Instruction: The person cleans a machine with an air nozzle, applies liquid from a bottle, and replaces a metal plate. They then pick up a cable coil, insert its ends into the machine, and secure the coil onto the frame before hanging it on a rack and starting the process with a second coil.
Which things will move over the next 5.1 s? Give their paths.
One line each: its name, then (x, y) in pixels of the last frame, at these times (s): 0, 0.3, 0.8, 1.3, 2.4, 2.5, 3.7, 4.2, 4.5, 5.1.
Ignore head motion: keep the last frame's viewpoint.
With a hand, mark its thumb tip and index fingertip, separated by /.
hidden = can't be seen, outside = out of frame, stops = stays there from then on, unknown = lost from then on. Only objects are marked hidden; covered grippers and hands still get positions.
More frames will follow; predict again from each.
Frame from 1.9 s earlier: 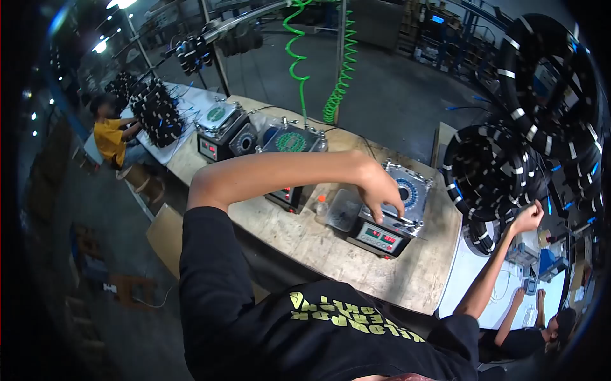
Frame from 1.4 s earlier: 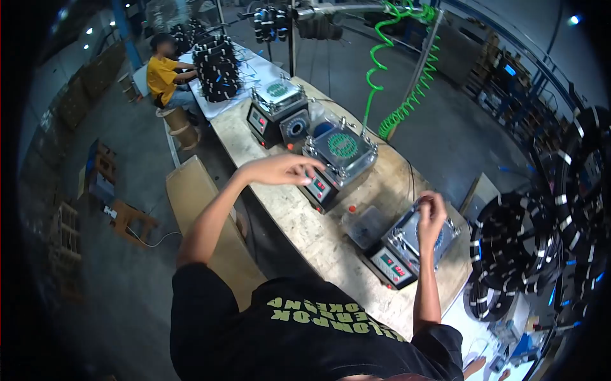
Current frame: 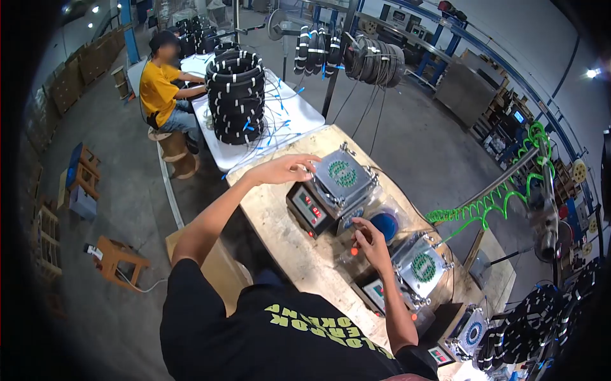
black cable coil with white tape and blue connectors: (302, 50) (302, 50) (302, 45) (292, 49) (295, 86) (314, 120) (320, 187) (319, 188) (319, 188) (320, 194)
left hand: (309, 179)/(321, 162) (298, 86)/(300, 75) (308, 57)/(300, 45) (296, 35)/(294, 36) (251, 41)/(274, 49) (279, 80)/(287, 86) (323, 153)/(329, 152) (338, 153)/(351, 149) (336, 135)/(348, 131) (323, 150)/(325, 153)
right hand: (357, 233)/(353, 220) (338, 174)/(341, 160) (311, 124)/(313, 115) (319, 145)/(320, 138) (350, 103)/(339, 107) (362, 133)/(356, 137) (349, 179)/(356, 174) (345, 162)/(348, 161) (370, 165)/(367, 165) (357, 174)/(358, 173)

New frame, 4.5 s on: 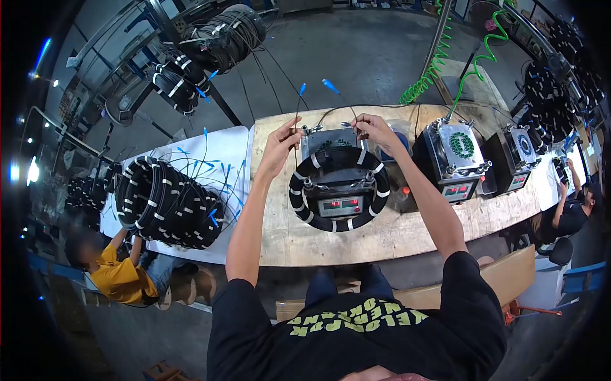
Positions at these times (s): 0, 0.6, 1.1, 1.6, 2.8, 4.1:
black cable coil with white tape and blue connectors: (339, 189) (341, 191) (340, 193) (341, 220) stops
left hand: (300, 135)/(301, 118) (301, 158)/(303, 157) (303, 150)/(304, 149) (321, 147)/(329, 129) (351, 189)/(354, 193) (363, 194)/(358, 195)
right hand: (355, 123)/(351, 126) (353, 143)/(350, 140) (358, 139)/(358, 136) (351, 141)/(350, 134) (381, 157)/(380, 155) (396, 172)/(390, 165)

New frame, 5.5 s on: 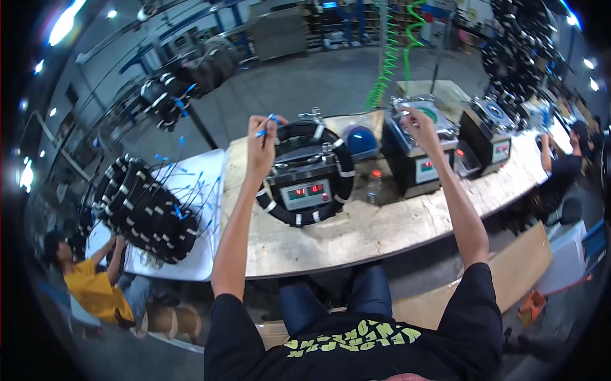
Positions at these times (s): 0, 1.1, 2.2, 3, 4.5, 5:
left hand: (274, 120)/(282, 125) (257, 86)/(267, 89) (264, 120)/(263, 113) (267, 113)/(263, 121) (271, 115)/(270, 122) (273, 117)/(272, 119)
right hand: (404, 119)/(399, 110) (281, 108)/(280, 94) (305, 109)/(305, 112) (298, 124)/(295, 119) stops

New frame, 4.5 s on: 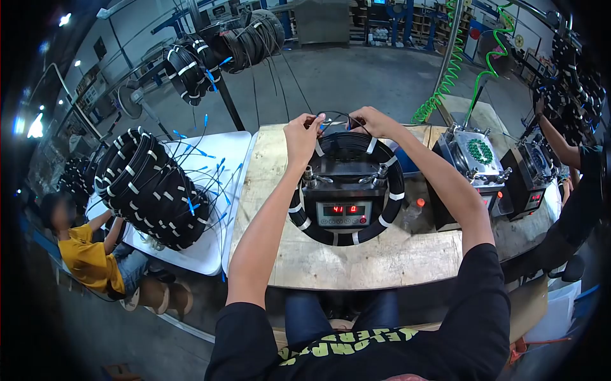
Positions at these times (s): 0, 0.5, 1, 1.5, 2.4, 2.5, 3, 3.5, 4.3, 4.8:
left hand: (324, 116)/(320, 123) (326, 118)/(323, 120) (326, 118)/(323, 119) (325, 120)/(323, 117) (338, 130)/(332, 126) (339, 130)/(333, 125) (337, 131)/(333, 128) (333, 132)/(331, 129) (297, 165)/(296, 168) (297, 168)/(291, 167)
right hand: (348, 134)/(350, 127) (349, 134)/(349, 127) (349, 135)/(351, 128) (351, 129)/(351, 126) (388, 146)/(384, 141) (388, 146)/(384, 141) (389, 148)/(384, 142) (388, 148)/(384, 143) (400, 172)/(396, 176) (378, 122)/(378, 122)

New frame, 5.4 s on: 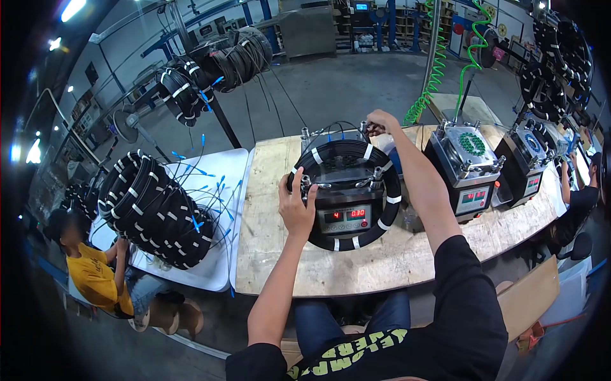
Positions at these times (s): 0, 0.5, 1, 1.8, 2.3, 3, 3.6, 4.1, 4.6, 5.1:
left hand: (314, 185)/(300, 169) (315, 186)/(298, 169) (312, 188)/(297, 171) (297, 136)/(295, 144) (307, 123)/(304, 130) (293, 122)/(290, 121) (316, 184)/(306, 172) (296, 187)/(287, 181) (302, 203)/(289, 196) (299, 195)/(293, 188)
right hand: (365, 120)/(364, 126) (360, 118)/(363, 119) (363, 120)/(359, 118) (390, 178)/(396, 167) (389, 178)/(398, 167) (389, 177)/(397, 166) (391, 178)/(397, 167) (392, 176)/(397, 165) (391, 179)/(396, 169) (369, 195)/(372, 170)

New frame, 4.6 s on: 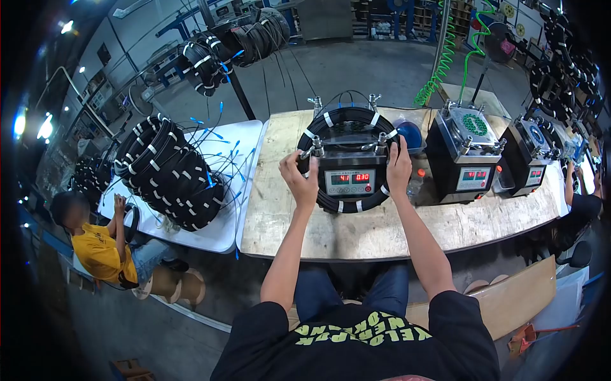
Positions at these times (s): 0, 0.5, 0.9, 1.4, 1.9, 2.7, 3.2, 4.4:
left hand: (311, 160)/(300, 152) (309, 152)/(304, 146) (314, 144)/(303, 136) (307, 144)/(298, 136) (308, 144)/(300, 138) (314, 157)/(294, 155) (314, 155)/(295, 153) (318, 154)/(296, 144)
right hand: (395, 145)/(400, 138) (373, 156)/(376, 132) (379, 151)/(386, 149) (400, 148)/(408, 141) (394, 146)/(397, 134) (365, 188)/(402, 166) (364, 188)/(400, 168) (395, 145)/(400, 131)

